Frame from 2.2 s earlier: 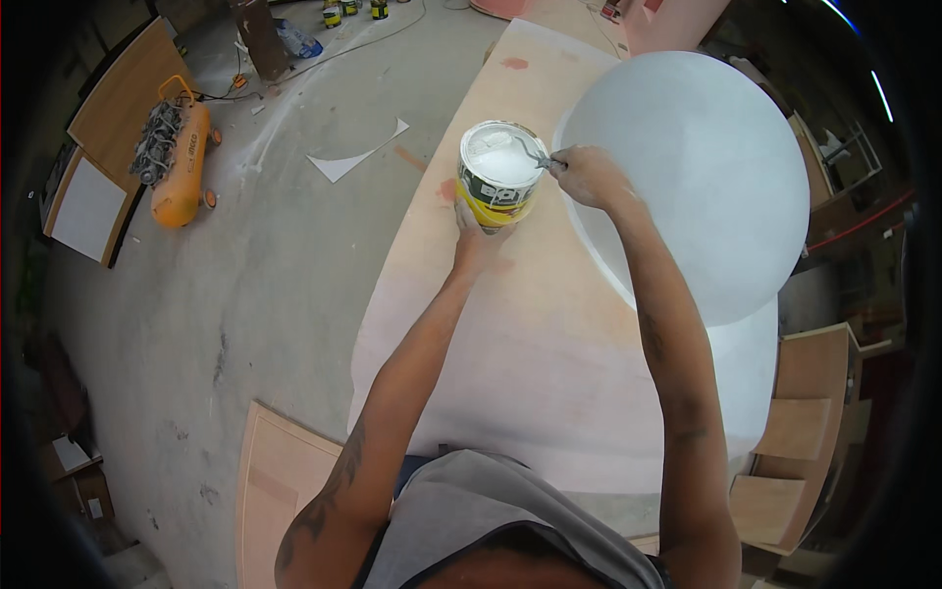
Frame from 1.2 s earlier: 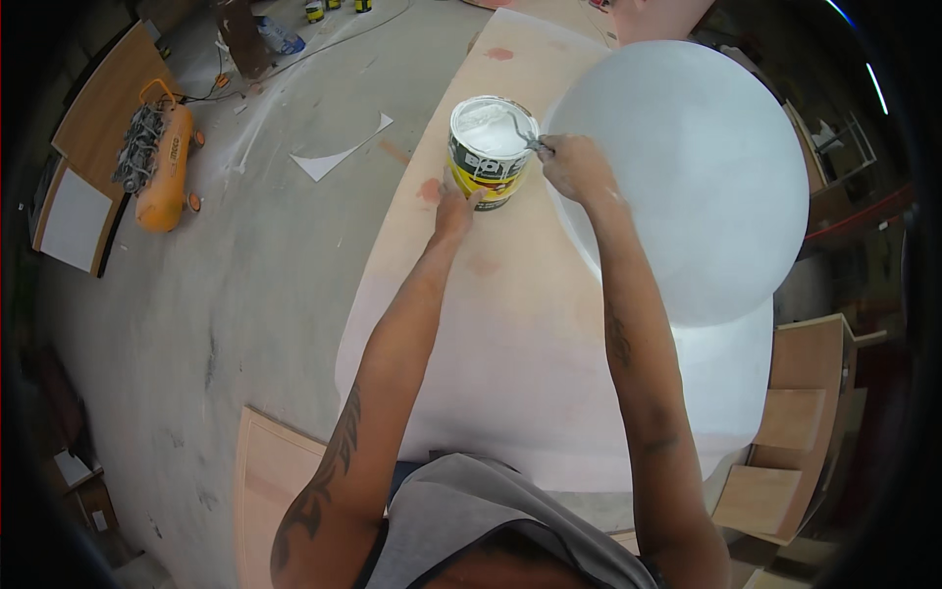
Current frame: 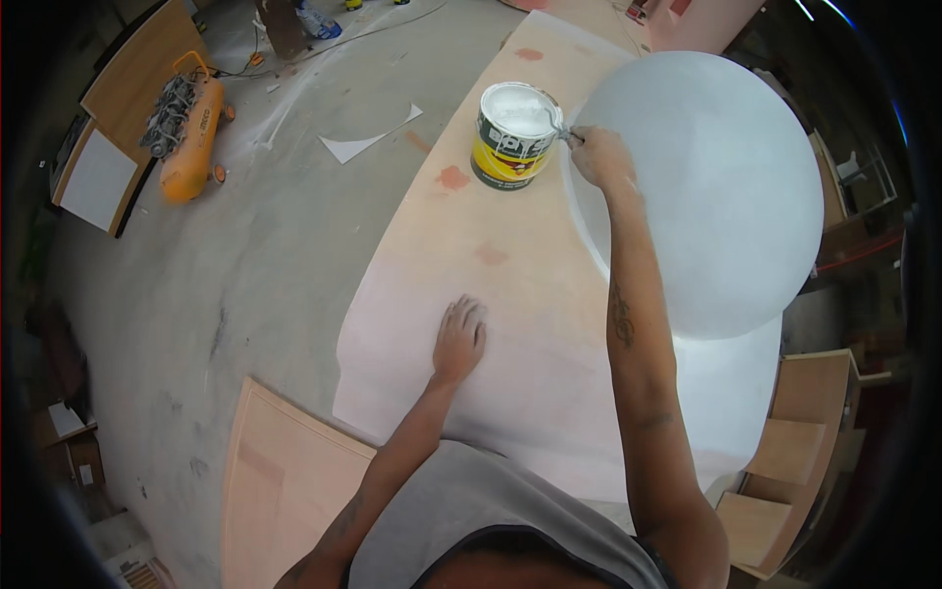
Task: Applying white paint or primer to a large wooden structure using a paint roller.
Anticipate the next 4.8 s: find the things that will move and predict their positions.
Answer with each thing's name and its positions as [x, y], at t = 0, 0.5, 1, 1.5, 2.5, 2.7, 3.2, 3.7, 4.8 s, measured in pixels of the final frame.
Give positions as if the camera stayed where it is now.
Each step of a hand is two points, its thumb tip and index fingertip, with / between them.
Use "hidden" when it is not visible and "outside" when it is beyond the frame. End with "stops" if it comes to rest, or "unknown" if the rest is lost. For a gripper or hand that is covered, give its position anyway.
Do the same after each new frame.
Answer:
small paint roller: [559, 130] [559, 134] [558, 133] [559, 133] [564, 138] [566, 135] [593, 307] [537, 301] [511, 245]
left hand: [483, 323]/[482, 306] [479, 323]/[480, 309] [477, 322]/[480, 310] [476, 322]/[479, 309] [472, 320]/[477, 308] [470, 322]/[475, 309] [460, 318]/[464, 304] [485, 382]/[466, 361] [463, 365]/[435, 382]
right hand: [572, 138]/[570, 135] [574, 142]/[571, 137] [570, 144]/[568, 135] [569, 144]/[567, 133] [595, 185]/[582, 180] [588, 193]/[586, 178] [649, 332]/[653, 319] [589, 323]/[579, 306] [545, 275]/[543, 262]

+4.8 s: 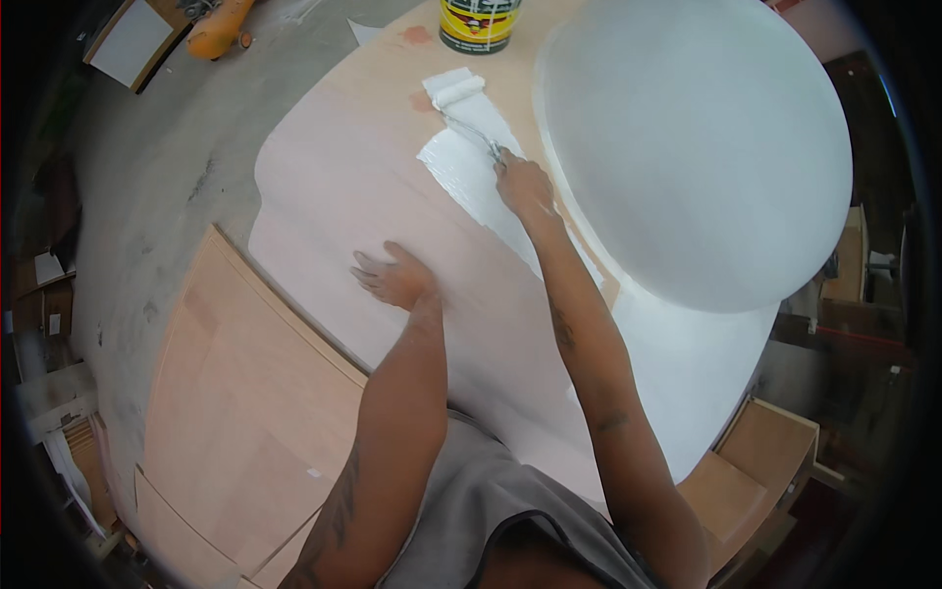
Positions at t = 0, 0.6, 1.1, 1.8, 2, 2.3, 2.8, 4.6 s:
small paint roller: [474, 130] [571, 271] [497, 117] [519, 170] [514, 110] [548, 238] [587, 282] [519, 167]
right hand: [503, 171]/[508, 158] [621, 311]/[621, 291] [514, 158]/[516, 155] [535, 218]/[538, 210] [520, 153]/[523, 153] [587, 289]/[588, 271] [632, 321]/[631, 302] [540, 212]/[546, 209]

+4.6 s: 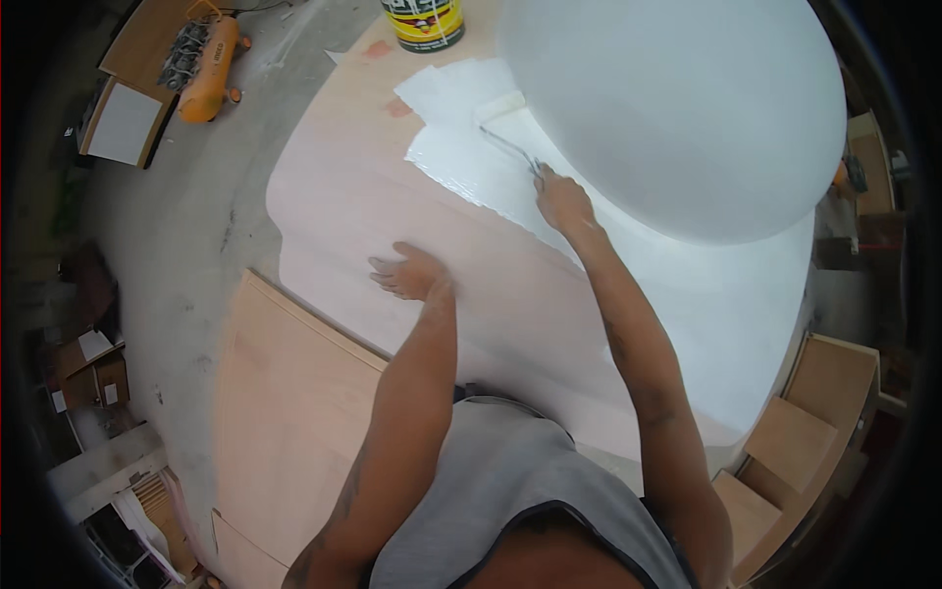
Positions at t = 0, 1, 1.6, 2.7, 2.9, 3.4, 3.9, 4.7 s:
small paint roller: [506, 143] [587, 267] [492, 244] [426, 246] [565, 317] [617, 357] [454, 272] [584, 339]
left hand: [395, 243]/[369, 262] [393, 243]/[368, 261] [395, 247]/[375, 254] [430, 443]/[438, 436] [452, 464]/[453, 461] [456, 442]/[456, 437] [441, 457]/[445, 451] [447, 430]/[449, 424]
right hand: [538, 180]/[545, 177] [645, 289]/[640, 271] [553, 275]/[547, 253] [487, 272]/[482, 250] [619, 352]/[617, 330] [666, 380]/[663, 361] [508, 296]/[507, 276] [634, 365]/[632, 344]

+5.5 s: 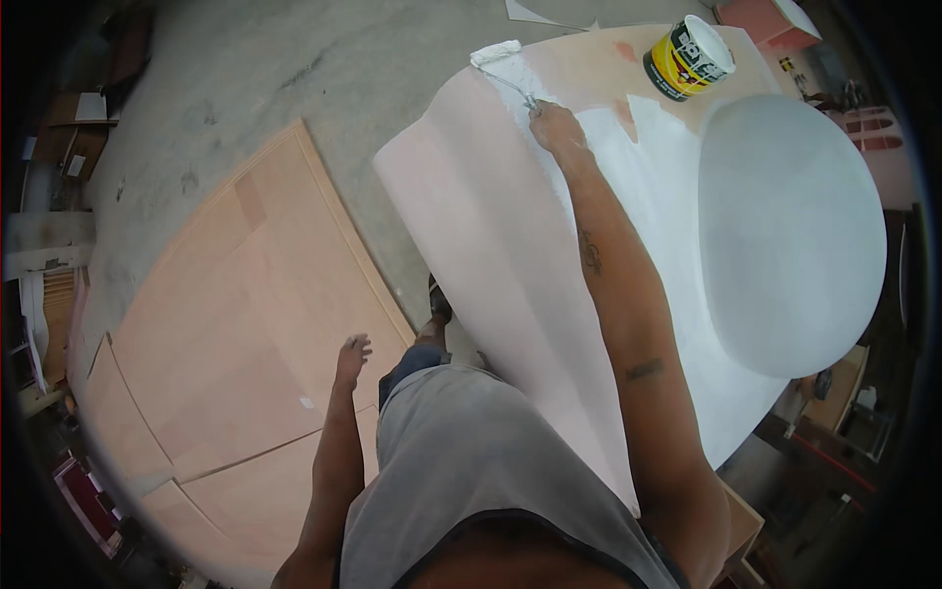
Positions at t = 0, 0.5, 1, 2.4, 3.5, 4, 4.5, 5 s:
small paint roller: [511, 84] [544, 144] [565, 204] [536, 76] [585, 229] [529, 110] [657, 404] [651, 235]
left hand: [363, 337]/[367, 335] [359, 382]/[362, 385] [397, 289]/[400, 283] [380, 363]/[382, 359] [416, 352]/[417, 348] [399, 370]/[401, 367] [450, 323]/[451, 320] [418, 346]/[417, 346]
right hand: [534, 113]/[536, 112] [572, 183]/[577, 172] [597, 251]/[600, 237] [562, 105]/[562, 107] [620, 272]/[621, 257] [554, 148]/[556, 145] [678, 442]/[683, 430] [678, 273]/[677, 260]

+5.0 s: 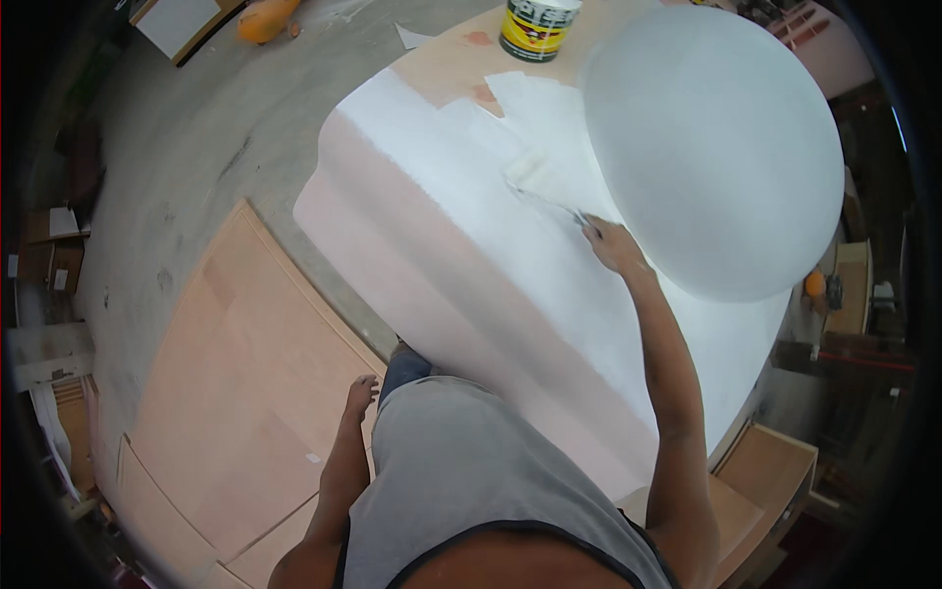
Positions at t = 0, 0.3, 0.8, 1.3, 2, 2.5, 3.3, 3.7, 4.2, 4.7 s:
small paint roller: [545, 202] [422, 89] [536, 194] [605, 262] [538, 167] [652, 340] [402, 79] [483, 175] [641, 366] [439, 155]
left hand: [373, 376]/[376, 376] [361, 402]/[365, 400] [369, 366]/[372, 362] [382, 366]/[386, 365] [374, 369]/[377, 367] [401, 347]/[404, 345] [367, 392]/[370, 389] [366, 367]/[370, 364] [389, 362]/[391, 361] [362, 383]/[367, 378]
right hand: [586, 229]/[586, 217] [451, 105]/[456, 107] [578, 228]/[580, 215] [642, 298]/[645, 286] [579, 200]/[581, 191] [683, 377]/[687, 364] [433, 97]/[438, 98] [527, 209]/[529, 197] [668, 404]/[673, 389] [482, 183]/[486, 174]

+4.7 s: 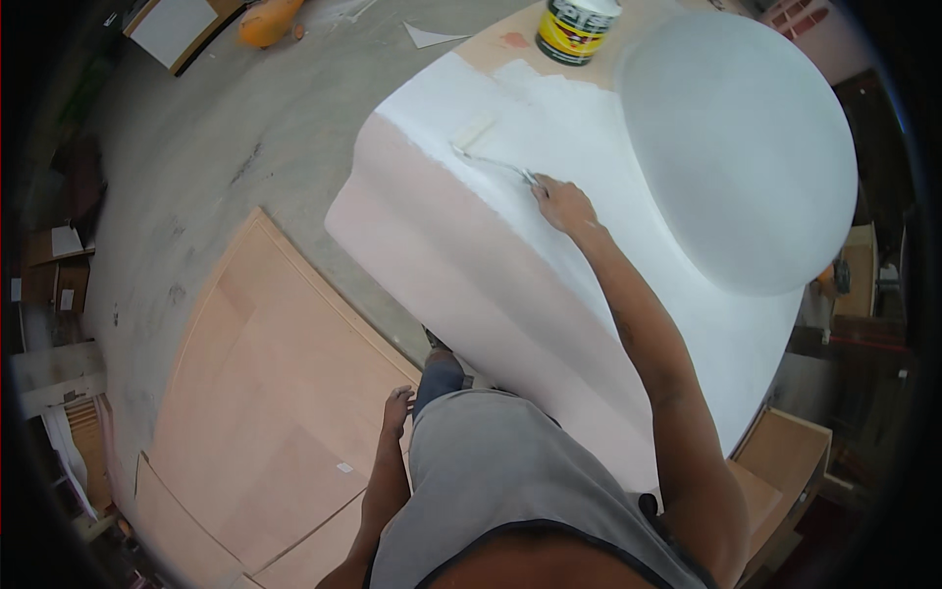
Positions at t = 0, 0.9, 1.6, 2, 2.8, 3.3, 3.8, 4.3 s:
small paint roller: [490, 159] [515, 143] [453, 86] [462, 57] [512, 75] [521, 101] [425, 59] [579, 122]
left hand: [408, 392]/[411, 387] [353, 416]/[355, 408] [251, 316]/[257, 312] [232, 170]/[240, 168] [324, 88]/[328, 96] [375, 42]/[379, 53] [433, 14]/[439, 22] outside/[591, 8]
right hand: [536, 188]/[537, 178] [559, 164]/[560, 159] [453, 130]/[455, 137] [444, 73]/[436, 76] [479, 90]/[470, 98] [512, 91]/[498, 82] [397, 36]/[396, 36] [555, 105]/[551, 103]

